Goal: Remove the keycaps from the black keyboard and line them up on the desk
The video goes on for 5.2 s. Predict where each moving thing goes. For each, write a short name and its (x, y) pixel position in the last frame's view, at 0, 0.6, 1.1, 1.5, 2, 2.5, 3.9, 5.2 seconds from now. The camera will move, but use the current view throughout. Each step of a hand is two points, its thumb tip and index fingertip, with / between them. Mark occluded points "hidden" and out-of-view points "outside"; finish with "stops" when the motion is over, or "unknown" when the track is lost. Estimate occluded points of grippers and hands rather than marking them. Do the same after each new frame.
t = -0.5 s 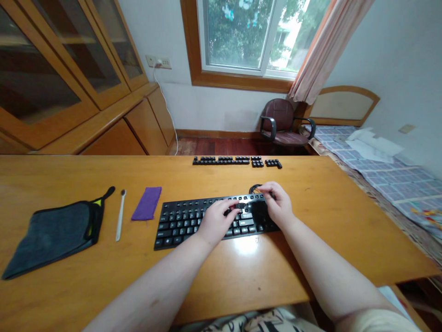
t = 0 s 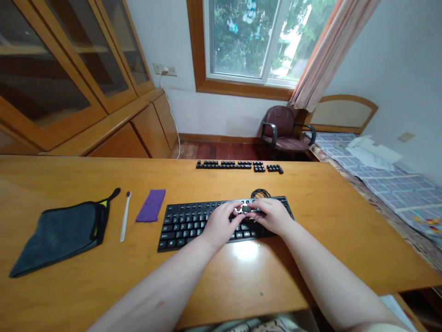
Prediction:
wire keycap puller: (258, 212) (254, 168) (254, 168) (254, 168) (255, 167) (255, 166) hidden (250, 207)
wide black keycap: (246, 209) (248, 174) (249, 171) stops
right hand: (250, 213)/(247, 206) (250, 176)/(251, 173) (253, 173)/(252, 172) stops

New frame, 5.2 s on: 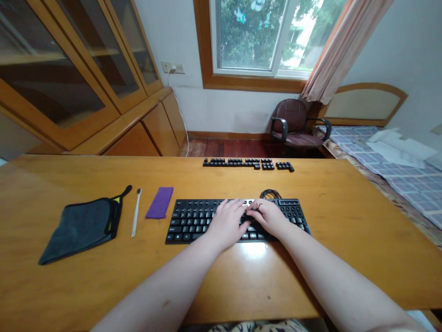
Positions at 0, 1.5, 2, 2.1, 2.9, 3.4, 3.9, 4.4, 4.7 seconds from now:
wire keycap puller: (257, 207) (260, 202) (261, 206) (261, 205) (264, 204) (262, 203) (259, 206) (257, 219) (260, 216)
left hand: (249, 223)/(251, 207) (247, 217)/(248, 209) (242, 214)/(246, 206) (243, 214)/(247, 207) (245, 216)/(249, 209) (243, 212)/(246, 206) (244, 211)/(248, 204) (238, 207)/(242, 206) (236, 206)/(239, 204)
right hand: (248, 212)/(246, 214) (254, 205)/(249, 208) (252, 209)/(247, 207) (252, 210)/(246, 208) (253, 209)/(248, 211) (252, 208)/(246, 208) (250, 210)/(244, 209) (249, 223)/(241, 215) (252, 217)/(245, 211)

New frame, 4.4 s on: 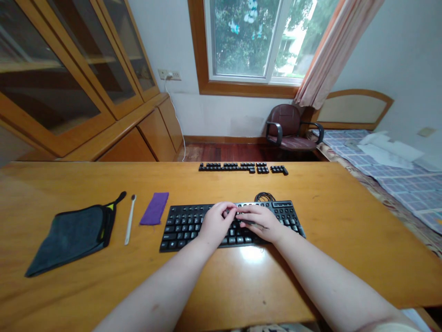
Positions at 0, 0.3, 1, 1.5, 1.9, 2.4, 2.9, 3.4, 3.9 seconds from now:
wire keycap puller: (251, 222) (254, 219) (247, 216) (251, 215) (250, 218) (258, 163) (250, 172) (250, 171) (252, 169)
small black keycap: hidden (233, 210) (236, 212) (240, 210) (240, 211) (250, 170) (243, 175) (243, 173) (246, 172)
right hand: (243, 227)/(236, 219) (246, 221)/(239, 215) (241, 217)/(236, 208) (243, 214)/(239, 207) (242, 215)/(239, 208) (252, 169)/(253, 165) (247, 176)/(248, 173) stops

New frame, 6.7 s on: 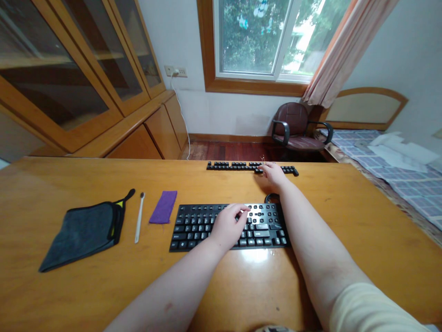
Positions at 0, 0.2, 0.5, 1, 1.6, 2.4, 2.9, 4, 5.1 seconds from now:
wire keycap puller: hidden (270, 160) (273, 165) (257, 200) (253, 206) (254, 208) (252, 216) (267, 199) (263, 205)
left hand: (244, 213)/(250, 212) (245, 213)/(250, 212) (246, 213)/(251, 212) (241, 214)/(247, 204) (242, 213)/(248, 206) (243, 213)/(249, 210) (242, 218)/(245, 204) (251, 218)/(251, 205) (246, 214)/(248, 208)

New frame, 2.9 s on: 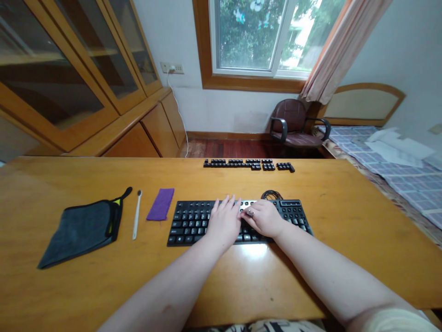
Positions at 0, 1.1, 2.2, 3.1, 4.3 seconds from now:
wire keycap puller: (247, 212) (262, 196) (258, 201) (260, 210) (259, 212)
left hand: (238, 214)/(241, 201) (246, 214)/(247, 201) (242, 210)/(244, 204) (238, 205)/(241, 205) (236, 205)/(242, 207)
right hand: (242, 217)/(244, 216) (255, 196)/(251, 203) (250, 206)/(245, 207) (249, 215)/(244, 211) (248, 219)/(243, 213)

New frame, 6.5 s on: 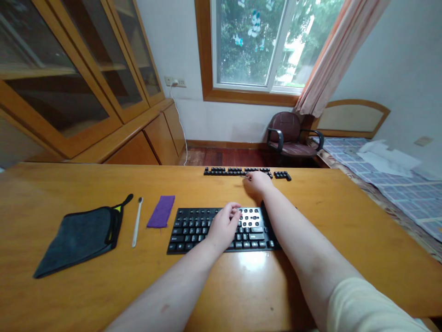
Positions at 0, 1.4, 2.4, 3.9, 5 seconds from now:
black keyboard: (238, 230) (238, 230) (238, 230) (238, 230) (250, 227)
wire keycap puller: (249, 176) (251, 174) (251, 174) (251, 226) (260, 208)
left hand: (238, 212)/(240, 208) (239, 214)/(242, 209) (239, 214)/(242, 209) (233, 209)/(234, 205) (243, 222)/(246, 217)
right hand: (246, 177)/(247, 178) (248, 177)/(249, 176) (249, 177)/(249, 176) (254, 232)/(253, 228) (255, 206)/(257, 211)

